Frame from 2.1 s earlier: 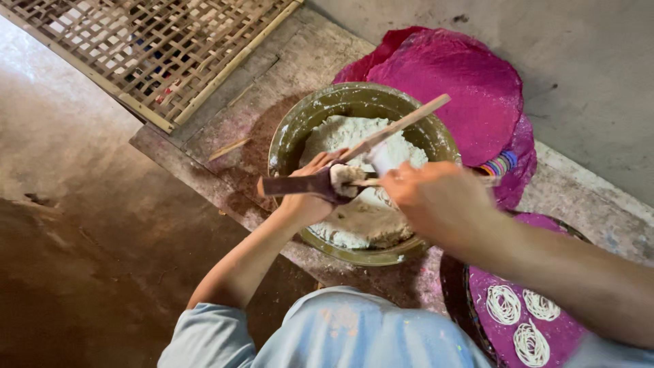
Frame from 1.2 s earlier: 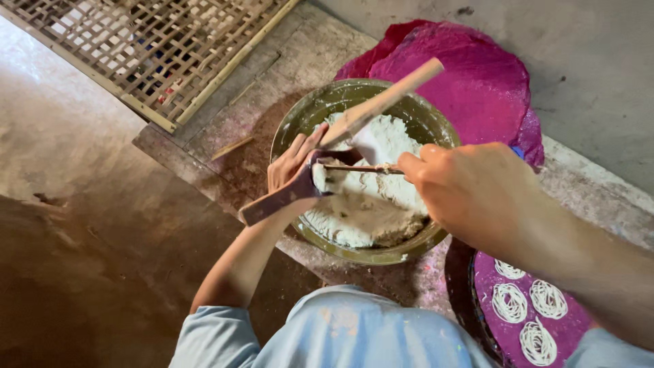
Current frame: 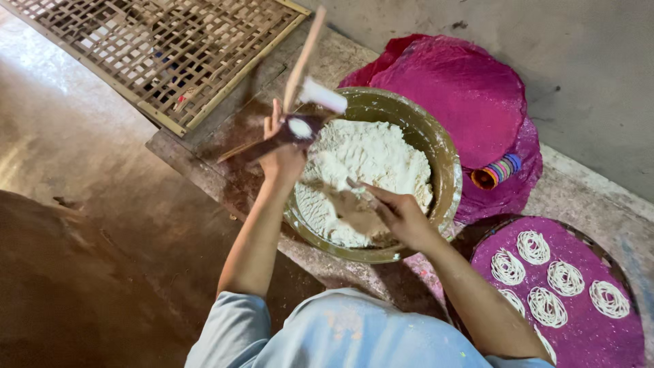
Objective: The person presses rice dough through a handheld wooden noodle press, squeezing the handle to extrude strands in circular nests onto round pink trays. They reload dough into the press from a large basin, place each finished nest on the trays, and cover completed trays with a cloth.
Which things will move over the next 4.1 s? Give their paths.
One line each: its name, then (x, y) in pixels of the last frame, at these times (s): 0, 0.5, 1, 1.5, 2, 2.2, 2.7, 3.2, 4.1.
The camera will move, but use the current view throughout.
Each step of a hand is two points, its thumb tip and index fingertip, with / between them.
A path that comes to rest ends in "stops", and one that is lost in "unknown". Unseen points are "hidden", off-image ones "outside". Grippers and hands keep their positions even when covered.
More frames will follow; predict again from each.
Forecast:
wooden noodle press: (298, 121) (477, 250) (581, 350) outside outside outside (603, 345) (611, 359) (626, 347)
thin wooden dough stick: (373, 199) (358, 174) stops
round woven tray with pink liner: (557, 296) (557, 296) (557, 296) (534, 302) (533, 301) (550, 306) stops
left hand: (300, 141)/(284, 104) (433, 267)/(449, 250) outside (472, 298)/(458, 256) (528, 240)/(536, 215) (598, 262)/outside (560, 250)/(575, 268) (559, 253)/(573, 271) (552, 324)/(546, 300)
right hand: (374, 204)/(363, 183) (576, 236)/(605, 172) outside outside outside outside outside outside outside

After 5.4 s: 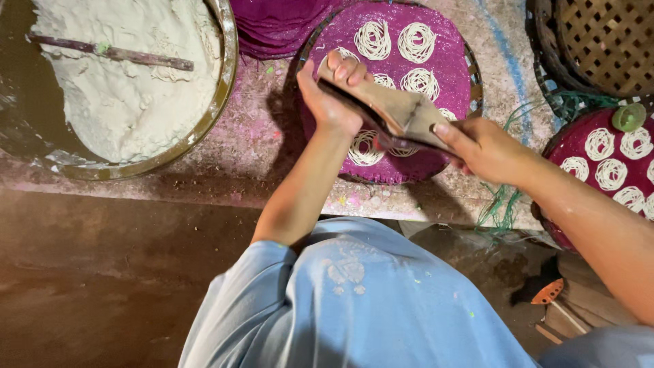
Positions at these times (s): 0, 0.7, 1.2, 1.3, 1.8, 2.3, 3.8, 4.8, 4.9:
wooden noodle press: (396, 114) (403, 98) (498, 104) (508, 106) (569, 136) (581, 154) (361, 102) (380, 86) (378, 84)
round pink mesh cloth: outside outside outside outside outside outside (392, 86) stops
left hand: (305, 57)/(330, 68) (349, 105)/(352, 90) outside outside outside outside (263, 39)/(292, 62) (309, 52)/(338, 54) (327, 68)/(348, 68)
right hand: (437, 128)/(449, 161) (440, 127)/(436, 148) (519, 155)/(461, 147) (525, 158)/(474, 143) (570, 184)/(518, 159) (576, 203)/(519, 175) (405, 117)/(409, 135) (424, 99)/(427, 114) (424, 100)/(429, 117)

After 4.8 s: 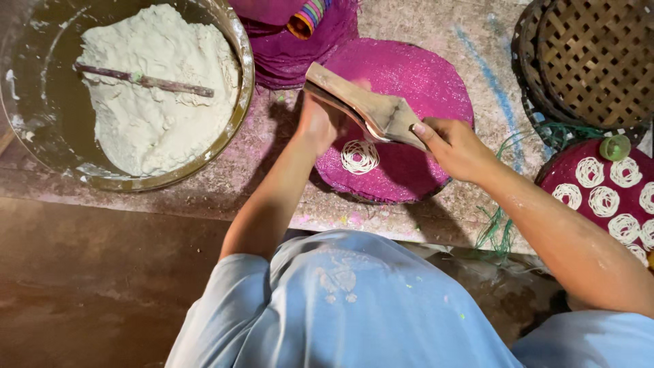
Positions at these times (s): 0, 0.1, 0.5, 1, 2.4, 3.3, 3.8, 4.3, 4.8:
wooden noodle press: (378, 114) (376, 113) (390, 95) (239, 228) (26, 93) (45, 93) (84, 99) (68, 77) (24, 53)
thin wooden dough stick: (143, 80) (143, 80) (143, 80) (143, 80) (109, 60) (138, 60) (72, 83) (77, 53) (145, 79)
left hand: (315, 85)/(341, 87) (331, 99)/(350, 99) (335, 159)/(334, 122) (242, 211)/(262, 195) (67, 105)/(26, 89) (77, 107)/(14, 68) (104, 117)/(80, 83) (88, 90)/(53, 57) (55, 71)/(22, 44)
right hand: (417, 126)/(421, 140) (417, 127)/(423, 143) (419, 124)/(417, 124) (293, 220)/(281, 159) (139, 60)/(131, 54) (152, 60)/(147, 58) (106, 88)/(86, 82) (97, 57)/(81, 42) (176, 93)/(160, 73)

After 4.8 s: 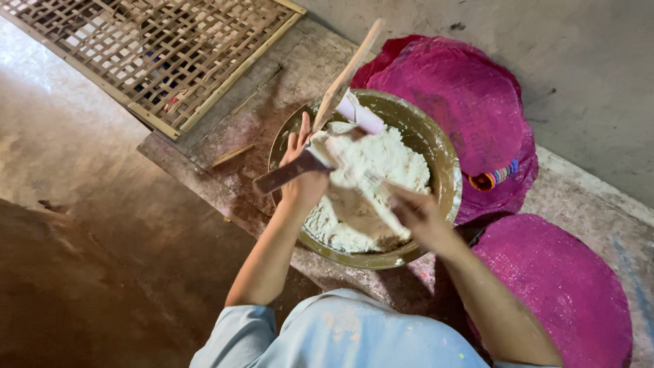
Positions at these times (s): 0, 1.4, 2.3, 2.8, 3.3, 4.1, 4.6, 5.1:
wooden noodle press: (322, 143) (348, 181) (319, 155) (323, 146) (364, 175) (544, 326) (631, 335) (578, 340)
thin wooden dough stick: (376, 186) (420, 193) (352, 152) (365, 185) (369, 208) stops
round pink mesh cloth: (552, 294) (552, 294) (552, 294) (552, 294) (552, 294) (552, 294) (525, 296) (560, 311)
left hand: (329, 159)/(327, 139) (350, 205)/(355, 172) (327, 166)/(317, 141) (323, 158)/(319, 131) (362, 213)/(367, 192) (543, 348)/(557, 327) (476, 251)/(476, 227) (523, 246)/(561, 233)
right hand: (393, 206)/(385, 185) (376, 197)/(376, 194) (380, 188)/(366, 158) (369, 196)/(362, 172) (430, 181)/(415, 136) (580, 367)/(600, 308) outside/(620, 367) outside

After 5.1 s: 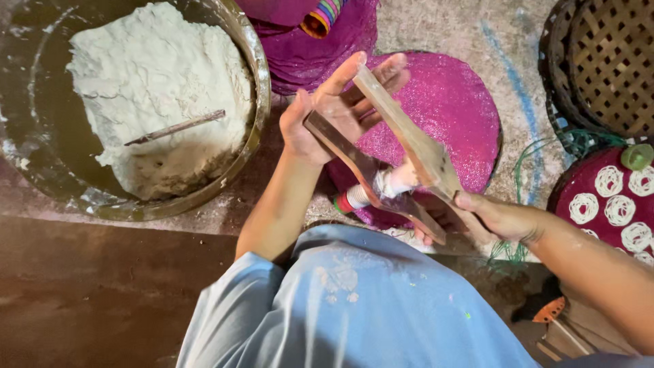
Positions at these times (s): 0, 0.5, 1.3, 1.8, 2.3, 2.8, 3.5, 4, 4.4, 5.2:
wooden noodle press: (404, 169) (385, 131) (396, 115) (411, 99) (410, 102) (394, 69) (396, 68) (419, 62) (420, 46) (439, 32)
left hand: (306, 98)/(356, 54) (300, 63)/(314, 68) (308, 43)/(331, 45) (346, 137)/(344, 107) (301, 21)/(342, 27) (293, 5)/(317, 20) (327, 26)/(358, 39) (330, 53)/(351, 40) outside outside
right hand: (464, 190)/(420, 211) (430, 161)/(426, 198) (437, 143)/(439, 173) (449, 133)/(438, 154) (452, 119)/(438, 160) (429, 89)/(440, 125) (438, 84)/(435, 114) (459, 88)/(446, 126) (458, 66)/(455, 100) (478, 51)/(473, 70)

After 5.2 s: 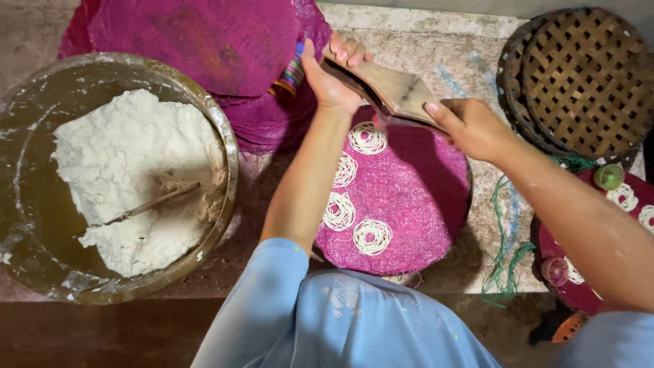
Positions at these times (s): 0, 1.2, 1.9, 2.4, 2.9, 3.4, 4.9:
wooden noodle press: (393, 94) (433, 108) (445, 108) (455, 98) (463, 88) outside outside
thin wooden dough stick: (145, 206) (145, 206) (145, 206) (145, 206) (145, 206) (145, 206) (159, 244)
left hand: (308, 39)/(334, 52) (357, 34)/(382, 61) (370, 44)/(391, 63) (413, 77)/(423, 100) (399, 136)/(400, 107) outside (26, 223)/outside
right hand: (431, 109)/(432, 121) (466, 126)/(466, 150) (481, 120)/(480, 137) (490, 117)/(485, 140) (480, 148)/(485, 143) outside/(329, 325) (190, 240)/(160, 233)

